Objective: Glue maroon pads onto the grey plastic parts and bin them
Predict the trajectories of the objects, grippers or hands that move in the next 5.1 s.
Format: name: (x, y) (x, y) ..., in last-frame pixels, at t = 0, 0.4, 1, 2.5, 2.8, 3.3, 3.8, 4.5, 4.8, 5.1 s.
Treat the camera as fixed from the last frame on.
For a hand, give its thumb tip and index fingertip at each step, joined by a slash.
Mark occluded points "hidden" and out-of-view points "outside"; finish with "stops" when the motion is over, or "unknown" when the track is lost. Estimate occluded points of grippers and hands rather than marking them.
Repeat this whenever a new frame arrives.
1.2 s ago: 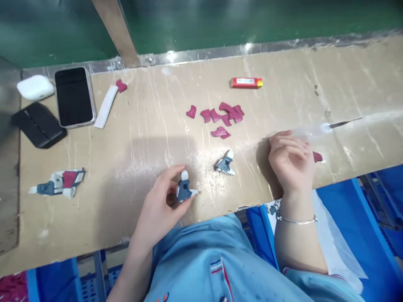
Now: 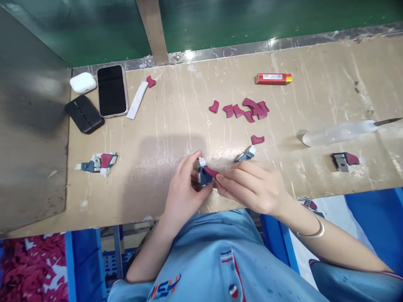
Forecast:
grey and white plastic part: (204, 174) (204, 174) (213, 178) (219, 178) (222, 176) (230, 177) (232, 199) (237, 203) stops
maroon pad: (211, 172) (208, 173) (212, 180) (215, 185) (224, 182) (226, 180) (226, 193) stops
left hand: (208, 181)/(203, 152) (201, 180)/(205, 155) (219, 194)/(211, 159) (219, 189)/(206, 147) (223, 185)/(203, 166) (221, 185)/(227, 190) (244, 205)/(228, 201) (252, 218)/(229, 206) (252, 222)/(228, 205) (252, 225)/(228, 202)
right hand: (215, 181)/(219, 190) (209, 186)/(207, 185) (217, 188)/(209, 187) (217, 183)/(234, 167) (225, 180)/(245, 172) (229, 172)/(233, 159) (229, 202)/(226, 194) (240, 208)/(231, 199) (236, 210)/(228, 200) (238, 208)/(229, 197)

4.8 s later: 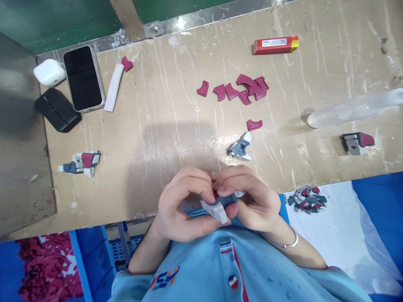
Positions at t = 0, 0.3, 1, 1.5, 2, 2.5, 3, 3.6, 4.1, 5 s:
grey and white plastic part: (221, 204) (221, 202) (222, 201) (230, 205) (240, 197) (270, 198) (319, 160) (298, 167) (298, 167) hidden
grey and white plastic part: (239, 148) (239, 148) (239, 148) (239, 148) (239, 148) (239, 148) (248, 150) (243, 173) (241, 172) (236, 184)
grey plastic part with maroon pad: (356, 143) (356, 143) (356, 143) (356, 143) (356, 143) (356, 143) (356, 143) outside outside (318, 89)
maroon pad: (216, 195) (215, 193) (217, 192) (226, 195) (235, 189) (281, 170) (313, 157) (292, 164) (292, 164) hidden
left hand: (239, 223)/(213, 206) (240, 226)/(212, 202) (236, 219)/(215, 198) (221, 203)/(218, 200) (228, 199)/(231, 193) (246, 191)/(260, 188) (241, 165)/(248, 155) (237, 178)/(238, 152) (238, 179)/(234, 149) (231, 187)/(234, 164)
right hand: (220, 213)/(213, 201) (223, 210)/(213, 197) (219, 204)/(219, 196) (224, 223)/(230, 193) (234, 211)/(242, 197) (276, 209)/(269, 192) (325, 163)/(326, 165) (337, 142)/(346, 127) (357, 148)/(375, 131) (323, 182)/(329, 177)

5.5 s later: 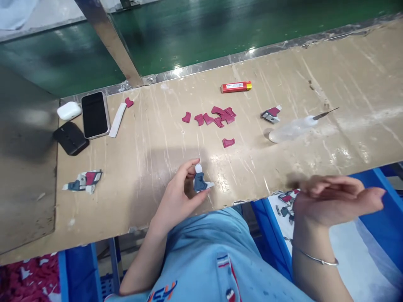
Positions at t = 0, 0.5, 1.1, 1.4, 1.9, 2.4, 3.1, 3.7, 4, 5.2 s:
translucent glue bottle with needle tip: (292, 130) (289, 132) (236, 172) (232, 181) (255, 191) (236, 199) (266, 163) (288, 136) stops
grey and white plastic part: (201, 180) (195, 186) (191, 180) (191, 180) (192, 180) (192, 180) (192, 181) (192, 180) (193, 181) (188, 179)
maroon pad: (228, 143) (228, 143) (228, 143) (228, 143) (228, 143) (228, 143) (228, 143) (228, 143) (231, 148) (190, 180)
left hand: (206, 189)/(200, 162) (201, 193)/(195, 167) (198, 189)/(192, 163) (197, 190)/(192, 162) (198, 188)/(191, 162) (195, 190)/(192, 162) (198, 189)/(193, 163) (196, 188)/(192, 164) (196, 188)/(193, 164) (195, 190)/(190, 162)
right hand: (373, 191)/(319, 182) (301, 125)/(285, 126) (221, 180)/(218, 164) (213, 193)/(211, 173) (229, 195)/(224, 175) (210, 206)/(207, 184) unknown

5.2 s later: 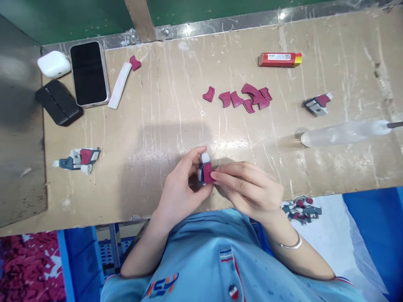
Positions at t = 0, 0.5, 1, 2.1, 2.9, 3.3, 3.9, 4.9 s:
grey and white plastic part: (205, 170) (208, 173) (207, 174) (206, 173) (212, 176) (223, 176) (217, 180) (227, 194)
maroon pad: (207, 172) (208, 174) (205, 176) (203, 175) (209, 179) (218, 182) (215, 185) (226, 186)
left hand: (208, 182)/(207, 150) (213, 179)/(207, 150) (215, 181)/(208, 152) (215, 182)/(206, 149) (219, 184)/(216, 169) (224, 186)/(205, 163) (217, 179)/(188, 176) (214, 191)/(221, 191)
right hand: (220, 179)/(208, 179) (219, 188)/(208, 177) (217, 185)/(208, 180) (215, 185)/(205, 178) (217, 194)/(219, 185) (223, 181)/(248, 166) (212, 197)/(225, 175) (213, 206)/(227, 186)

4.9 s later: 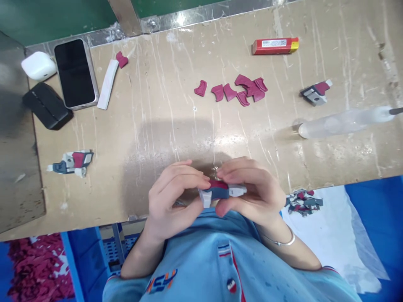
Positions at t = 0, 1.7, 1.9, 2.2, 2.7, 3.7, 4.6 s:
grey plastic part with maroon pad: (79, 160) (162, 170) (181, 170) (218, 186) (233, 190) (237, 173) (355, 129)
grey and white plastic part: (59, 168) (59, 168) (59, 168) (59, 168) (59, 168) (59, 168) (150, 166)
left hand: (207, 189)/(212, 190) (178, 180)/(160, 155) (200, 182)/(177, 157) (257, 193)/(202, 185) (254, 205)/(221, 201) (211, 205)/(166, 153) (158, 168)/(147, 159)

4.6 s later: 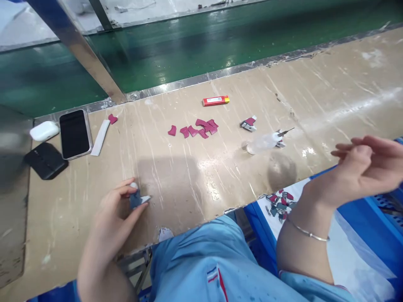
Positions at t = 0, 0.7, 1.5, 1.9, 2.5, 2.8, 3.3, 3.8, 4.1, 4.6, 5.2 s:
grey and white plastic part: (137, 198) (187, 197) (180, 202) (184, 203) (182, 202) (181, 202) (178, 199) (162, 190) (164, 199) (165, 206) (167, 207)
left hand: (144, 198)/(135, 192) (199, 209)/(181, 193) (197, 218)/(188, 187) (205, 214)/(187, 199) (208, 211)/(188, 208) (207, 211)/(187, 209) (196, 199)/(187, 196) (171, 195)/(175, 190) (172, 202)/(179, 202) (173, 202)/(189, 210) (176, 203)/(190, 209)
right hand: (351, 145)/(360, 141) (202, 193)/(198, 195) (187, 217)/(184, 211) (195, 193)/(195, 198) (197, 198)/(186, 201) (196, 199)/(186, 202) (191, 196)/(181, 198) (171, 196)/(172, 196) (168, 204)/(172, 199) (170, 210)/(165, 201) (175, 209)/(165, 207)

